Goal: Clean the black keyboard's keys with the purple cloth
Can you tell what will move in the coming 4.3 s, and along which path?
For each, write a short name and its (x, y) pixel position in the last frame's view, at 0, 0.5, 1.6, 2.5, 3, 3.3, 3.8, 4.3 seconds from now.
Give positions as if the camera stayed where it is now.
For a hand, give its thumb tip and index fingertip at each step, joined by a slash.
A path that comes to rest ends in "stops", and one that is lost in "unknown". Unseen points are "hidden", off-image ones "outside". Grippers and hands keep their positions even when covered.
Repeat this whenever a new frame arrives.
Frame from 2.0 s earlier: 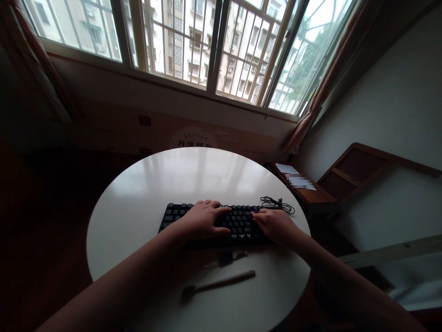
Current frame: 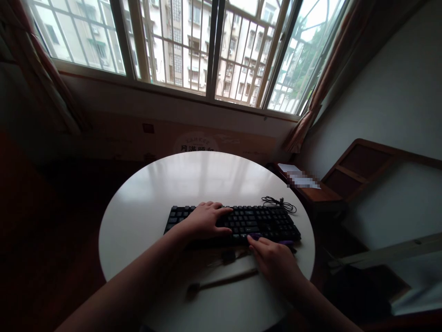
black keyboard: (233, 225) (230, 225) (241, 229) (243, 229) stops
purple cloth: (257, 237) (251, 205) (221, 215) (181, 217) (183, 228) (183, 244) (178, 244) (188, 214)
left hand: (231, 233)/(233, 211) (216, 206)/(217, 193) (185, 211)/(181, 215) (184, 213)/(179, 216) stops
right hand: (254, 248)/(246, 238) (253, 204)/(247, 204) (176, 225)/(173, 230) (183, 214)/(179, 217) (184, 234)/(185, 239) (190, 246)/(198, 251) (179, 251)/(172, 259) (189, 209)/(182, 205)

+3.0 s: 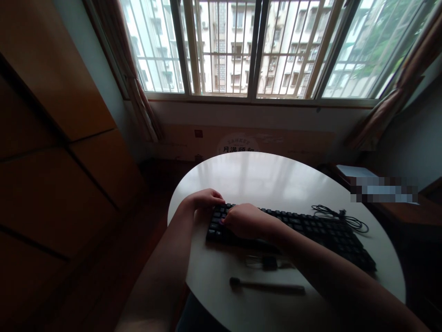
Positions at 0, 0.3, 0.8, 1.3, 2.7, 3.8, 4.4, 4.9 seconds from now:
purple cloth: (225, 219) (226, 234) (222, 233) (229, 208) (246, 240) (240, 235) (248, 237) (277, 248)
left hand: (228, 205)/(223, 207) (228, 205)/(223, 207) (228, 206)/(223, 207) (227, 205)/(221, 208) (226, 205)/(223, 208) (228, 204)/(225, 207) (245, 200)/(239, 208) (244, 200)/(239, 206)
right hand: (226, 225)/(227, 229) (231, 237)/(238, 244) (222, 239)/(216, 244) (231, 203)/(225, 199) (251, 243)/(250, 246) (244, 240)/(239, 242) (257, 245)/(248, 243) (287, 259)/(282, 267)

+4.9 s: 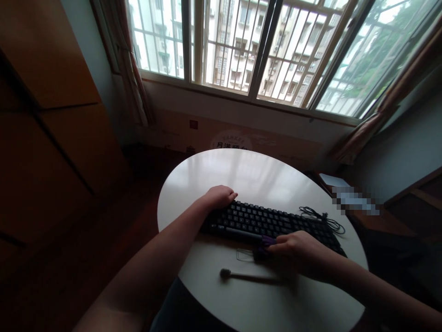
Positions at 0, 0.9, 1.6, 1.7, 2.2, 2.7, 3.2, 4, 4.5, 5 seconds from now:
purple cloth: (267, 243) (239, 211) (243, 208) (241, 205) (248, 221) (247, 209) (253, 219) (256, 214) (267, 217) (260, 211)
right hand: (276, 253)/(270, 260) (237, 214)/(233, 219) (245, 208)/(237, 208) (243, 203)/(236, 203) (247, 233)/(245, 239) (245, 204)/(241, 205) (253, 230)/(249, 235) (252, 218)/(252, 226) (267, 217)/(259, 216) (258, 219)/(254, 223)

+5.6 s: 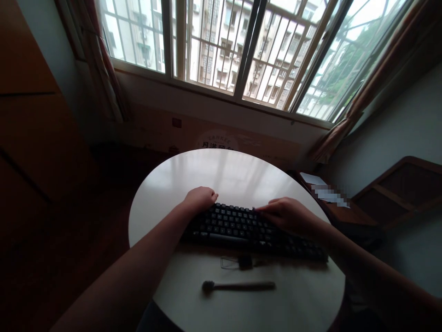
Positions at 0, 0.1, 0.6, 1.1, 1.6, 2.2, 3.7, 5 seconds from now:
purple cloth: (262, 219) (259, 214) (255, 223) (269, 227) (257, 216) (274, 223) (266, 226) (283, 245)
left hand: (218, 196)/(212, 204) (218, 196)/(212, 204) (219, 197)/(213, 204) (218, 197)/(212, 203) (219, 197)/(213, 204) (218, 196)/(212, 203) (232, 207)/(223, 208) (226, 201)/(221, 206)
right hand: (261, 217)/(252, 215) (257, 210)/(249, 208) (257, 234)/(250, 236) (270, 227)/(261, 227) (259, 226)/(252, 228) (275, 225)/(266, 224) (266, 236)/(258, 234) (292, 261)/(281, 259)

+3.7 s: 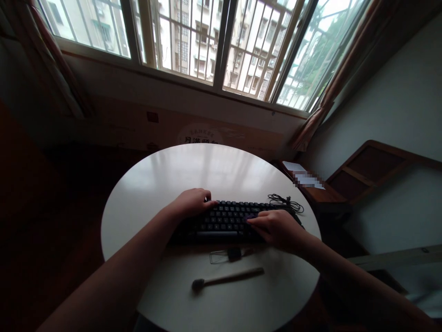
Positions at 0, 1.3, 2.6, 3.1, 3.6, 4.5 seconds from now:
black keyboard: (236, 222) (236, 221) (246, 214) (253, 194) (257, 184) (278, 183)
purple cloth: (252, 218) (268, 233) (278, 236) (273, 207) (279, 219) hidden
left hand: (217, 203)/(209, 204) (211, 198)/(207, 202) (218, 195)/(210, 198) (232, 180)/(222, 183) (238, 172)/(230, 176) (282, 206)/(276, 192)
right hand: (252, 227)/(245, 226) (277, 246)/(267, 246) (279, 235)/(274, 234) (274, 211)/(271, 195) (265, 193)/(262, 183) (274, 178)/(275, 175)

